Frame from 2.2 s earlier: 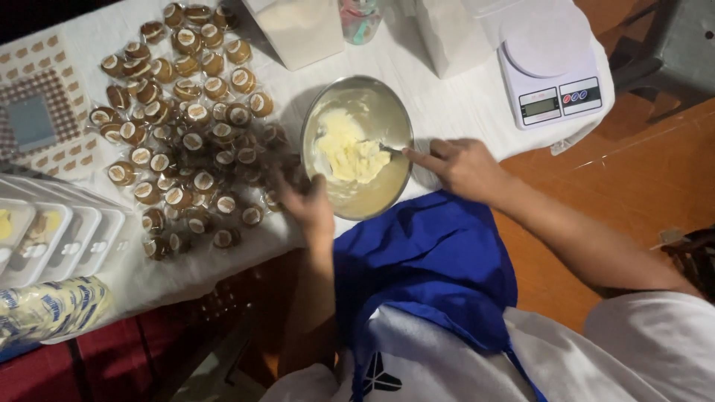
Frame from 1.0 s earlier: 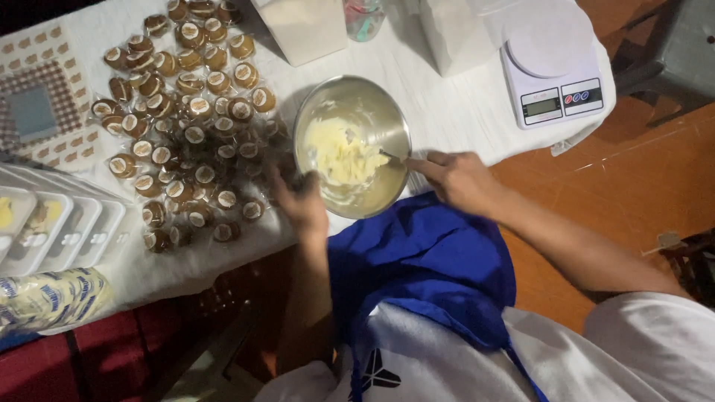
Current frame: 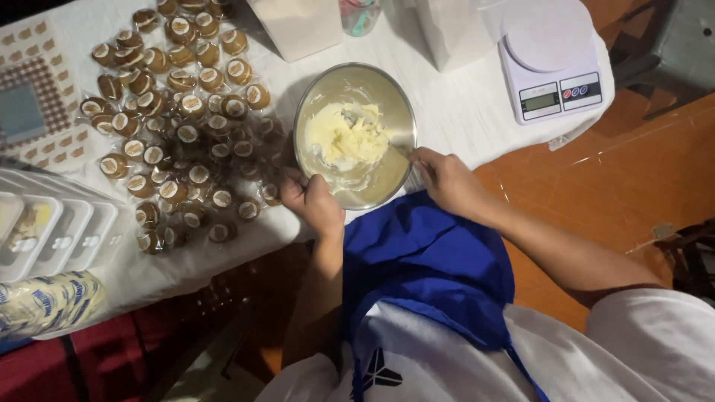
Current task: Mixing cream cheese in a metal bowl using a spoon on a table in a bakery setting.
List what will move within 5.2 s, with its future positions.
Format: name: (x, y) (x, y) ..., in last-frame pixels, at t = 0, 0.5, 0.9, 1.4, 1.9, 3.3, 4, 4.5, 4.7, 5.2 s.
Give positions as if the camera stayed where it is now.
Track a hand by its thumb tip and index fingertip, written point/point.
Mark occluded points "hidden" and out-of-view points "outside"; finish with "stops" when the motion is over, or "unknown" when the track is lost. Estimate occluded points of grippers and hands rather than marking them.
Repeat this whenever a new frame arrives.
metal mixing bowl: (355, 136) (358, 134) (354, 135) (361, 142) (362, 139) (357, 139) (389, 152) (370, 134) stops
metal spoon: (400, 152) (380, 176) (357, 129) (359, 112) (386, 138) (388, 120) (378, 124) (393, 125) (393, 123) (354, 94)
left hand: (323, 182)/(307, 192) (325, 182)/(311, 190) (318, 174)/(306, 186) (311, 167)/(311, 156) (310, 162)/(302, 161) (303, 165)/(286, 165) (331, 160)/(318, 157) (315, 163)/(294, 166) (310, 159)/(310, 153) (312, 170)/(307, 165)
right hand: (419, 165)/(411, 167) (392, 187)/(384, 179) (365, 153)/(360, 148) (381, 118)/(371, 119) (406, 161)/(398, 155) (428, 109)/(411, 118) (379, 104)/(371, 109) (413, 70)/(410, 85) (429, 43)/(432, 88) (359, 36)/(365, 74)

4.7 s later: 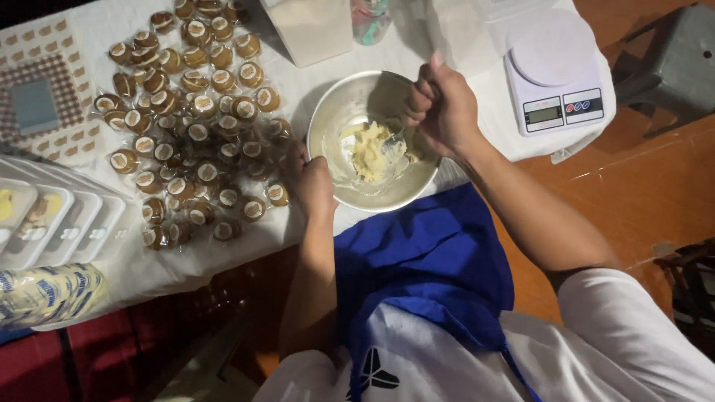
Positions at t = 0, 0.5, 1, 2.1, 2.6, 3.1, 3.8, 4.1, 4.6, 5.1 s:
metal spoon: (401, 132) (363, 103) (375, 136) (375, 121) (400, 139) (391, 123) (403, 127) (374, 152) (370, 121) (381, 112)
left hand: (317, 164)/(318, 158) (319, 174)/(315, 170) (327, 174)/(311, 175) (325, 180)/(307, 181) (326, 174)/(325, 148) (320, 176)/(317, 170) (314, 179)/(302, 179) (319, 170)/(323, 161) (324, 173)/(310, 171) (324, 173)/(306, 175)
right hand: (439, 56)/(440, 99) (371, 47)/(375, 84) (391, 55)/(401, 95) (415, 51)/(396, 88) (408, 69)/(423, 99) (407, 53)/(420, 92) (438, 55)/(437, 96) (377, 90)/(391, 123) (402, 58)/(393, 98) (434, 46)/(413, 73)

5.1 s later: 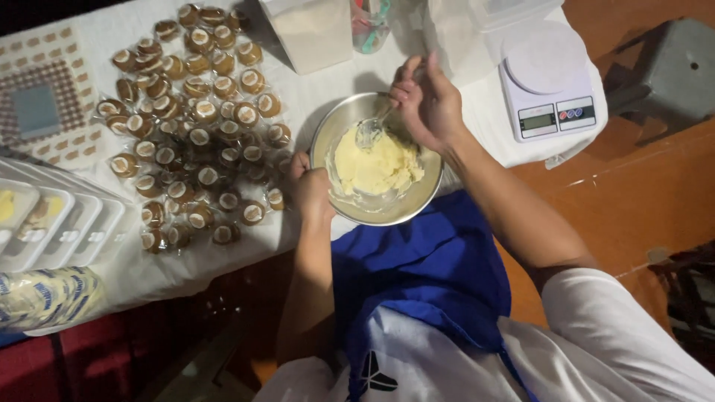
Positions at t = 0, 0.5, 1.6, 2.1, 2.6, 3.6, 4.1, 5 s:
metal mixing bowl: (377, 159) (375, 161) (374, 150) (373, 153) (372, 158) (364, 153) (367, 147) (373, 155)
metal spoon: (381, 117) (389, 133) (390, 131) (391, 168) (381, 154) (396, 125) (411, 153) (361, 131)
left hand: (323, 178)/(306, 179) (323, 184)/(308, 174) (335, 190)/(318, 184) (322, 168)/(315, 159) (314, 170)/(301, 166) (313, 170)/(303, 158) (333, 182)/(314, 175) (321, 139)/(332, 108)
right hand: (432, 54)/(412, 79) (391, 98)/(401, 130) (440, 104)/(430, 136) (416, 129)/(433, 147) (396, 116)/(415, 134) (411, 78)/(429, 110) (454, 102)/(443, 148) (359, 73)/(384, 104)

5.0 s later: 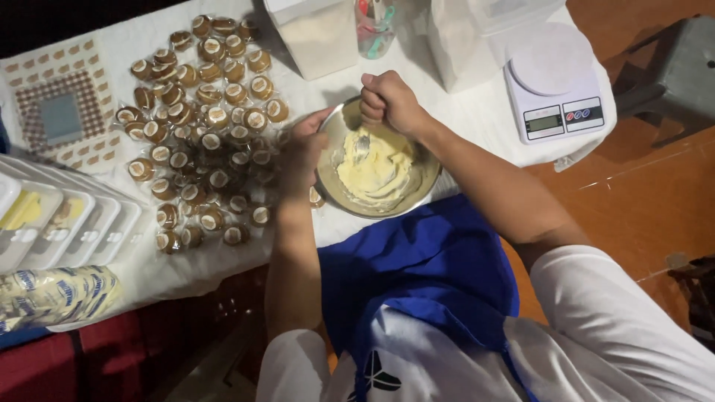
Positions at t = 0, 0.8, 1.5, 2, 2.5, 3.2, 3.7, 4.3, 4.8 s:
metal mixing bowl: (378, 155) (376, 157) (381, 158) (379, 155) (374, 157) (366, 145) (370, 143) (365, 135) (357, 136)
metal spoon: (365, 132) (401, 151) (381, 133) (390, 123) (392, 135) (397, 128) (389, 129) (399, 124) (399, 139)
left hand: (326, 140)/(337, 110) (328, 174)/(306, 147) (324, 153)/(331, 119) (320, 159)/(324, 127) (320, 155)/(312, 125) (311, 162)/(307, 124) (303, 135)/(311, 133) (307, 151)/(303, 121) (313, 163)/(297, 135)
right hand: (363, 75)/(388, 106) (450, 81)/(451, 119) (377, 77)/(405, 105) (412, 57)/(417, 95) (407, 71)/(412, 103) (429, 58)/(426, 94) (421, 48)/(435, 90) (435, 61)/(429, 100) (420, 70)/(431, 108)

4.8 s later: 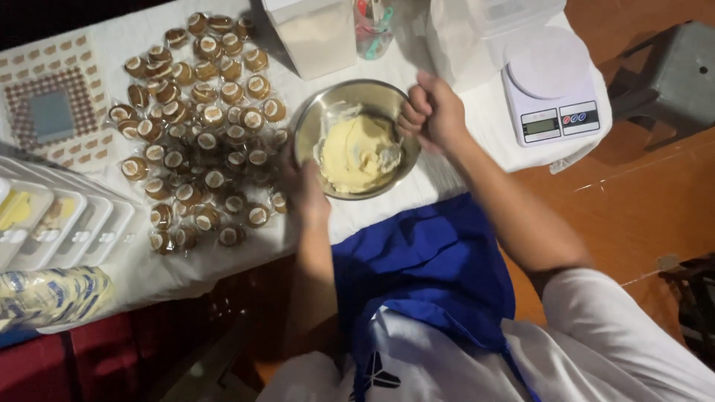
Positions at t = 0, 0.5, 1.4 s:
metal mixing bowl: (356, 140) (362, 140) (371, 147)
metal spoon: (399, 143) (371, 115) (364, 120)
left hand: (311, 167)/(296, 137) (307, 116)/(311, 109) (313, 144)/(317, 110)
right hand: (420, 75)/(431, 113) (373, 47)/(383, 82) (367, 55)/(385, 84)

